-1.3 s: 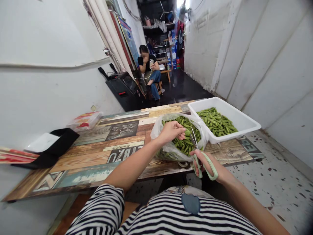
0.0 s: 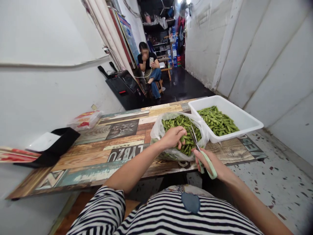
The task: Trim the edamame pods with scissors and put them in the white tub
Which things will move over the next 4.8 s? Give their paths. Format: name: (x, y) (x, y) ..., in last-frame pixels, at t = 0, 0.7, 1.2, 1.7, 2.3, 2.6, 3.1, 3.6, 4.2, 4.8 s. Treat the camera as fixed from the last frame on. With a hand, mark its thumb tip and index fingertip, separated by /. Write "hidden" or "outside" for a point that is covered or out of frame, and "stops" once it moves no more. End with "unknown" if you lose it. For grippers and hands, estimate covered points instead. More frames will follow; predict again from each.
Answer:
green edamame pod: hidden hidden (189, 138) (186, 138) (188, 130) (188, 130) (188, 129) (189, 113) hidden hidden
left hand: (187, 133)/(187, 136) (185, 137)/(183, 137) (190, 140)/(185, 144) (187, 142)/(181, 145) (191, 129)/(187, 137) (190, 127)/(187, 129) (190, 126)/(185, 131) (194, 110)/(191, 112) (186, 137)/(188, 136) (191, 138)/(188, 144)
right hand: (193, 151)/(196, 161) (198, 148)/(195, 155) (196, 153)/(201, 168) (194, 158)/(200, 165) (194, 153)/(192, 156) (196, 151)/(196, 159) (193, 149)/(194, 160) (197, 148)/(194, 155) (199, 153)/(194, 159) (192, 157)/(195, 164)

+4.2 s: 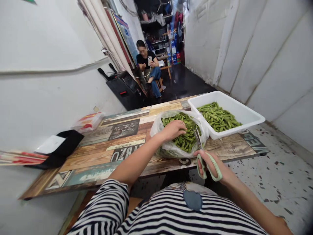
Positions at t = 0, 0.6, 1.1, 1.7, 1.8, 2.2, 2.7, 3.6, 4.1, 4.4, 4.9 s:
scissors with pale green handles: (202, 151) (198, 151) (196, 148) (205, 146) (205, 147) (204, 150) (198, 147) (196, 149) (205, 150) (199, 147) (196, 144)
green edamame pod: hidden hidden hidden hidden hidden (188, 127) (187, 126) (188, 117) hidden hidden hidden
left hand: (186, 134)/(188, 133) (190, 135)/(187, 141) (187, 128)/(184, 129) (180, 124)/(180, 125) (184, 130)/(184, 130) (189, 128)/(189, 131) (188, 127)/(185, 130) (192, 114)/(191, 114) (183, 129)/(182, 128) (185, 126)/(185, 125) (188, 129)/(187, 129)
right hand: (198, 150)/(194, 156) (192, 154)/(195, 160) (193, 147)/(189, 154) (202, 143)/(197, 150) (202, 145)/(197, 152) (197, 149)/(200, 160) (193, 146)/(195, 155) (194, 147)/(189, 156) (198, 155)/(195, 153) (193, 148)/(193, 153) (190, 144)/(193, 152)

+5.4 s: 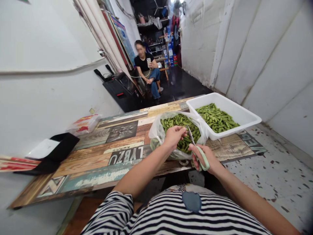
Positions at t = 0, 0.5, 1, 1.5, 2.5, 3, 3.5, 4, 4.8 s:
scissors with pale green handles: (195, 146) (198, 147) (200, 147) (200, 149) (197, 148) (199, 145) (198, 146) (201, 149) (198, 150)
green edamame pod: hidden hidden hidden hidden (186, 128) (185, 130) (189, 132) (195, 107) hidden
left hand: (187, 128)/(186, 130) (191, 131)/(186, 128) (181, 126)/(179, 126) (177, 128)/(177, 127) (186, 129)/(186, 130) (187, 129)/(185, 129) (193, 131)/(188, 134) (198, 103)/(200, 102) (187, 134)/(182, 133)
right hand: (188, 144)/(190, 152) (193, 149)/(196, 157) (194, 147)/(197, 155) (196, 149)/(199, 159) (191, 148)/(193, 156) (193, 147)/(197, 156) (192, 146)/(194, 156) (199, 148)/(194, 154) (191, 150)/(194, 157)

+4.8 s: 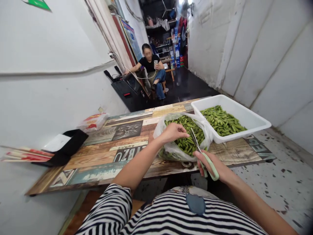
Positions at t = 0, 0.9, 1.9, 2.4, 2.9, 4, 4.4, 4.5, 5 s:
green edamame pod: hidden hidden (186, 126) (185, 132) (192, 134) hidden hidden hidden hidden
left hand: (190, 136)/(186, 135) (190, 132)/(184, 132) (190, 129)/(190, 132) (192, 134)/(189, 137) (193, 132)/(192, 133) (193, 137)/(193, 140) (192, 137)/(191, 142) (191, 134)/(191, 137) (192, 131)/(189, 133)
right hand: (193, 153)/(196, 160) (195, 148)/(195, 159) (200, 153)/(200, 163) (192, 152)/(196, 159) (197, 147)/(195, 156) (200, 156)/(202, 168) (194, 154)/(202, 164) (195, 152)/(200, 162) (196, 147)/(192, 154)

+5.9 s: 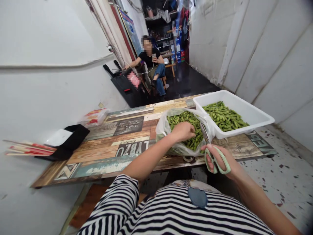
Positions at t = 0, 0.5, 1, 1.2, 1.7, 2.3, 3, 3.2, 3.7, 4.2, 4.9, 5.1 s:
green edamame pod: hidden (191, 127) (194, 130) (194, 130) (197, 132) hidden hidden hidden hidden hidden hidden hidden
green edamame pod: hidden hidden hidden hidden hidden hidden hidden (181, 125) (191, 129) (191, 124) hidden hidden
left hand: (194, 134)/(194, 133) (192, 129)/(193, 131) (194, 133)/(193, 134) (195, 133)/(192, 133) (199, 130)/(194, 129) (180, 135)/(184, 135) (182, 124)/(184, 123) (182, 126)/(182, 126) (190, 130)/(189, 131) (194, 125)/(190, 126) (195, 121)/(192, 123) (195, 126)/(193, 125)
right hand: (206, 144)/(203, 149) (202, 147)/(204, 157) (199, 146)/(203, 156) (198, 146)/(201, 155) (200, 142)/(195, 149) (202, 145)/(198, 151) (201, 147)/(197, 153) (201, 147)/(198, 153) (198, 149)/(200, 157) (197, 146)/(200, 155) (209, 148)/(204, 152) (207, 147)/(203, 153)

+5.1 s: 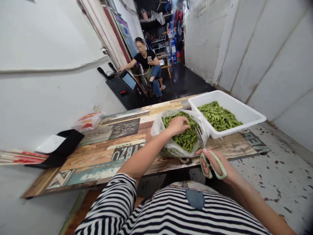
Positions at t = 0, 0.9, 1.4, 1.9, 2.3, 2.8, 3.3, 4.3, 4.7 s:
scissors with pale green handles: (204, 149) (202, 144) (207, 147) (208, 149) (202, 146) (201, 144) (199, 144) (208, 145) (202, 133)
plastic bag of edamame: (180, 133) (180, 133) (180, 133) (180, 133) (180, 133) (180, 133) (180, 133) (182, 132) (182, 126)
green edamame pod: hidden hidden hidden (193, 130) (187, 130) (187, 131) (188, 131) hidden hidden
left hand: (190, 126)/(188, 125) (181, 127)/(183, 126) (191, 134)/(191, 133) (195, 133)/(192, 135) (191, 133)/(188, 136) (188, 129)/(185, 131) (192, 130)/(186, 130) (172, 156)/(164, 139) (167, 127)/(166, 120)
right hand: (201, 148)/(198, 153) (197, 144)/(195, 149) (202, 147)/(199, 151) (203, 149)/(202, 157) (196, 149)/(201, 158) (195, 144)/(197, 154) (193, 143)/(191, 152) (200, 151)/(200, 146) (195, 137)/(199, 135)

